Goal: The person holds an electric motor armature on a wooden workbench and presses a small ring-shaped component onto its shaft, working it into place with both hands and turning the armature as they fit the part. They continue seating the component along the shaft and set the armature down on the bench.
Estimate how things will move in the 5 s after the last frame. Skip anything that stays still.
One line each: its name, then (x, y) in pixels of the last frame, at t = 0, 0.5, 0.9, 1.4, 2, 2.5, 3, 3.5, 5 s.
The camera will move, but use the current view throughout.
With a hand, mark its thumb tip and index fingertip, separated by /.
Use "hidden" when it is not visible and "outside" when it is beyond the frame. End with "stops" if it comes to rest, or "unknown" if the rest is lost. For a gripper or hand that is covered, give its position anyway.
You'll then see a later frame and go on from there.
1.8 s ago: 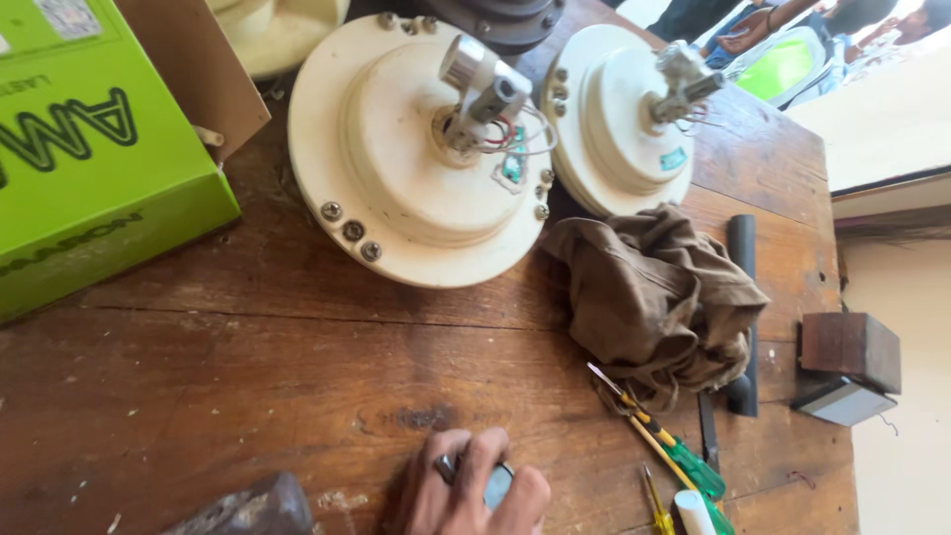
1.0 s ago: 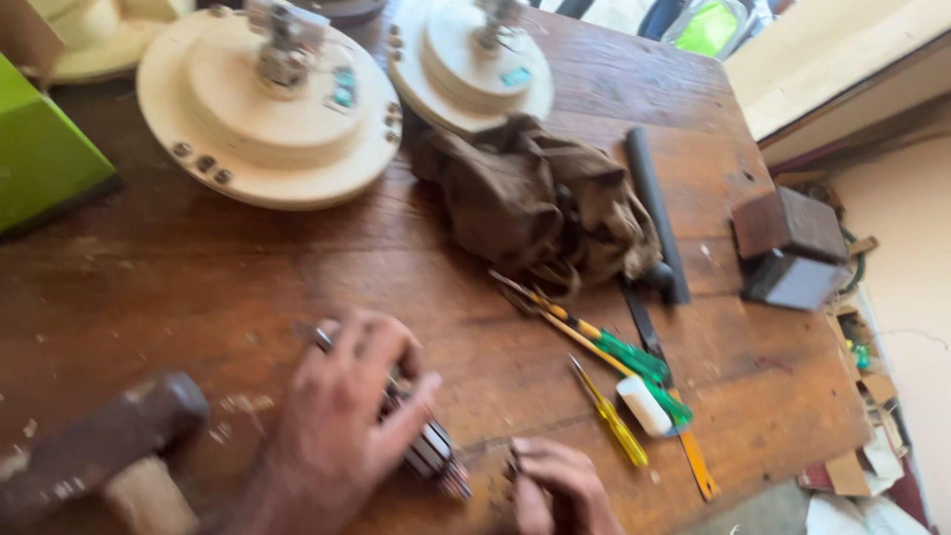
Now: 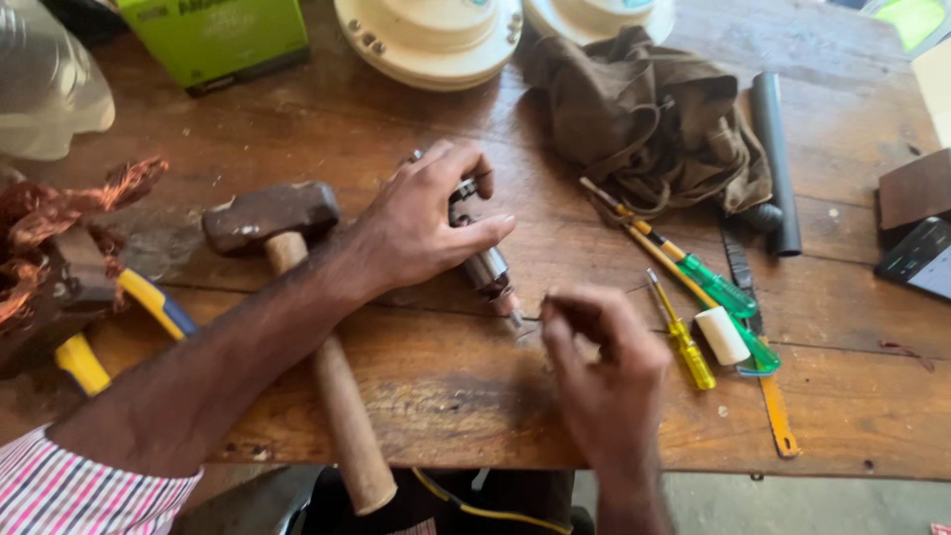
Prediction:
left hand: (510, 226)/(481, 194) (507, 222)/(478, 190) (505, 223)/(477, 189) (502, 225)/(471, 199) (496, 226)/(467, 201) (493, 223)/(466, 198) stops
right hand: (548, 311)/(557, 291) (522, 309)/(515, 285) (517, 327)/(510, 288) (502, 347)/(508, 303) (497, 347)/(505, 307) (502, 338)/(507, 300) (496, 321)/(508, 295) (510, 318)/(521, 295) (540, 306)/(546, 292)

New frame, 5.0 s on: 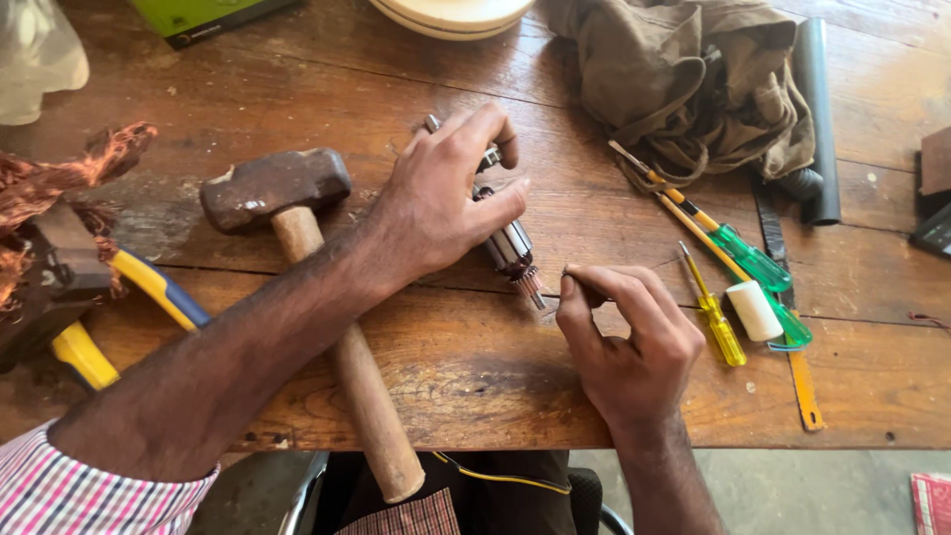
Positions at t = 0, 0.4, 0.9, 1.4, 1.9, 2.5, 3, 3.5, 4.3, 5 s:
electric motor armature: (495, 223) (495, 223) (504, 226) (506, 224) (500, 223) (510, 205) stops
small dark component: (556, 294) (556, 265) (521, 270) (527, 262) (539, 278) (553, 297) stops
brown cloth rag: (687, 82) (687, 82) (687, 82) (687, 82) (687, 82) (687, 82) (687, 82) (585, 60) (529, 136) (505, 199)
left hand: (523, 188)/(501, 157) (522, 189)/(502, 155) (523, 177)/(504, 147) (524, 177)/(506, 151) (520, 186)/(505, 158) (519, 158)/(493, 118) (421, 33)/(554, 41) (441, 22)/(547, 49) (482, 154)/(591, 131) (422, 114)/outside
right hand: (573, 284)/(582, 269) (554, 286)/(562, 267) (521, 294)/(518, 265) (535, 275)/(537, 252) (583, 278)/(594, 268) (701, 273)/(677, 231) (758, 70)/(888, 0) (887, 1)/outside (535, 80)/(559, 35) (427, 188)/(458, 122)

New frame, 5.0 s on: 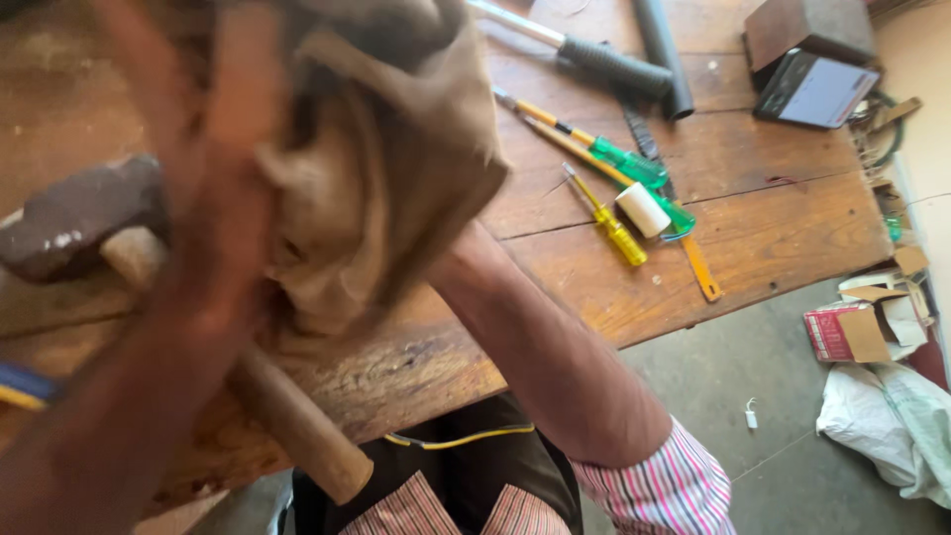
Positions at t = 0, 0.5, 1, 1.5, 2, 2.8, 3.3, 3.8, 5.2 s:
brown cloth rag: (371, 149) (263, 127) outside outside stops
left hand: (218, 55)/outside (282, 125)/(254, 54) (376, 131)/(410, 27) (375, 114)/(349, 88) (356, 90)/(334, 69) (359, 87)/(344, 68) (367, 87)/(344, 77) (339, 72)/(316, 52) (159, 385)/(146, 376)
right hand: (267, 149)/(283, 70) (321, 69)/outside outside (540, 30)/outside (472, 228)/(461, 213) (474, 235)/(468, 216) (473, 233)/(476, 208) (475, 217)/(480, 199) (510, 160)/(528, 153)

